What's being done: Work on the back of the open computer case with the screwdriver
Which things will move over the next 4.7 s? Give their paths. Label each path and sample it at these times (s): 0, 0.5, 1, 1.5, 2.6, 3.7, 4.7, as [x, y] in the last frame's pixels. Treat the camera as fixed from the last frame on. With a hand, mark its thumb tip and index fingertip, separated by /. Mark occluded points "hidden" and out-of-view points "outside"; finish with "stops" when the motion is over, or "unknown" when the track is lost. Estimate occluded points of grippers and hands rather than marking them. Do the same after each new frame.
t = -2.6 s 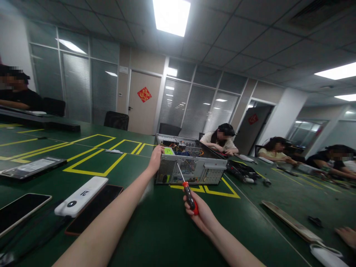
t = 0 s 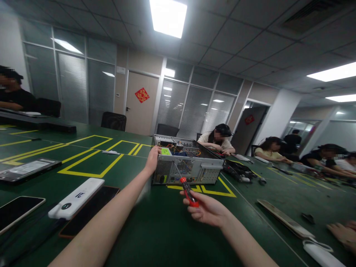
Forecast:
right hand: [189, 192]/[183, 192] [188, 200]/[179, 194] [190, 197]/[179, 192] [192, 195]/[184, 191] [190, 197]/[185, 197] [193, 192]/[187, 196] [185, 200]/[180, 197]

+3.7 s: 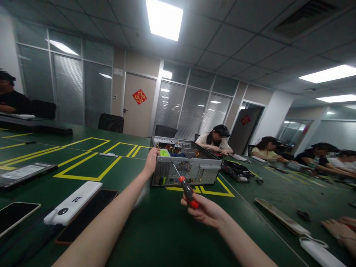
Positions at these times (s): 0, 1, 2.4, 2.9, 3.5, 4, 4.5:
right hand: [192, 193]/[186, 197] [185, 202]/[179, 198] [191, 187]/[185, 191] [190, 187]/[185, 191] [189, 187]/[184, 190] [188, 189]/[185, 192] [187, 191]/[187, 194]

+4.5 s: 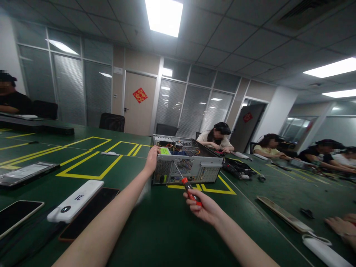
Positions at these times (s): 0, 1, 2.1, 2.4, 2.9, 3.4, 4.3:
right hand: [187, 189]/[188, 191] [190, 184]/[185, 189] [190, 188]/[189, 189] [193, 186]/[194, 186] [189, 186]/[183, 187] [194, 196]/[188, 185] [193, 181]/[191, 190]

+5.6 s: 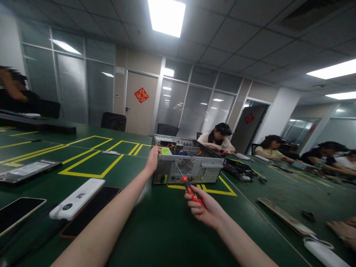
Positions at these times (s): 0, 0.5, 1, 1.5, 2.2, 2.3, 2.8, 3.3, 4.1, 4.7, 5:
right hand: [190, 186]/[190, 193] [193, 185]/[193, 190] [192, 185]/[187, 187] [193, 184]/[191, 188] [191, 185]/[187, 188] [190, 185]/[184, 189] [191, 186]/[189, 188] [192, 184]/[187, 186] [191, 183]/[188, 185] [192, 184]/[187, 185] [192, 182]/[190, 187]

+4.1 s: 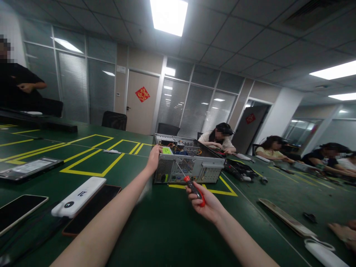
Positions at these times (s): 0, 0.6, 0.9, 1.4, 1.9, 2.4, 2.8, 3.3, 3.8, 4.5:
red and black screwdriver: [190, 185] [190, 186] [191, 185] [190, 186] [190, 186] [174, 194] [171, 191] stops
right hand: [192, 183]/[189, 185] [193, 183]/[187, 184] [193, 181]/[191, 186] [191, 183]/[189, 187] [191, 182]/[186, 185] [172, 189]/[169, 196] [170, 185]/[166, 193] stops

